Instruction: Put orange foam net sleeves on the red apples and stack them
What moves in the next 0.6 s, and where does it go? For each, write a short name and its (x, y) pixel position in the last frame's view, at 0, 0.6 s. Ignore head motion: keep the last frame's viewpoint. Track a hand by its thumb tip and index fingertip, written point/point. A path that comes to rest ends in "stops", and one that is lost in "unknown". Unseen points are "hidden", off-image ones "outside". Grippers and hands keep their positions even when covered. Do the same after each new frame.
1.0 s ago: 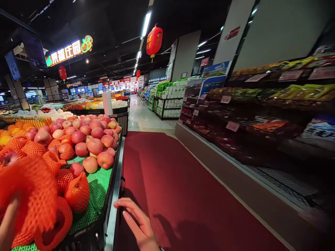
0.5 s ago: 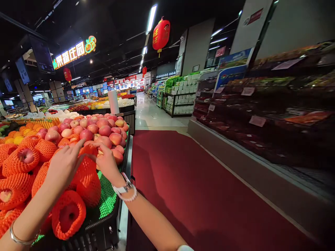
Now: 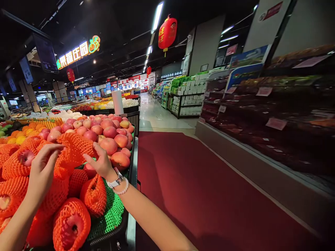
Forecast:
right hand: (84, 154)/(89, 153) (78, 165)/(85, 164)

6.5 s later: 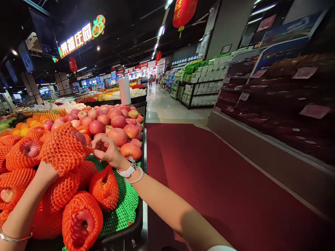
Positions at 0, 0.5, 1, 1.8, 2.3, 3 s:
orange foam net sleeve: (63, 149) (65, 148) (75, 144) (99, 127) (83, 143) (80, 147)
red apple: hidden hidden (78, 144) (100, 128) (84, 142) (80, 147)
right hand: (91, 152)/(94, 149) (88, 152)/(91, 149) (93, 135)/(92, 137) (103, 124)/(101, 120) (93, 153)/(87, 123) (95, 147)/(87, 137)

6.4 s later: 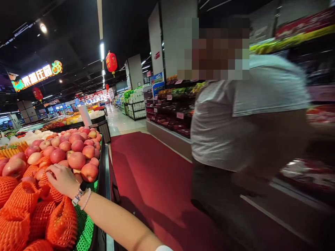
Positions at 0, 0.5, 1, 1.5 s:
orange foam net sleeve: (47, 178) (42, 175) (37, 172) (35, 165)
red apple: (47, 178) (42, 175) (37, 172) (35, 165)

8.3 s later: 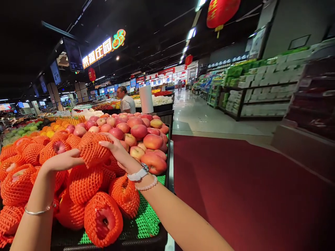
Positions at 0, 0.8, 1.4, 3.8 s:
orange foam net sleeve: (94, 148) (100, 135) (109, 130) (108, 146)
red apple: (94, 148) (102, 135) (112, 130) (109, 145)
left hand: (88, 160)/(84, 161) (76, 127)/(81, 126) (86, 135)/(88, 139) (115, 153)/(104, 132)
right hand: (99, 140)/(99, 134) (106, 136)/(112, 120) (114, 133)/(122, 119) (117, 128)/(113, 130)

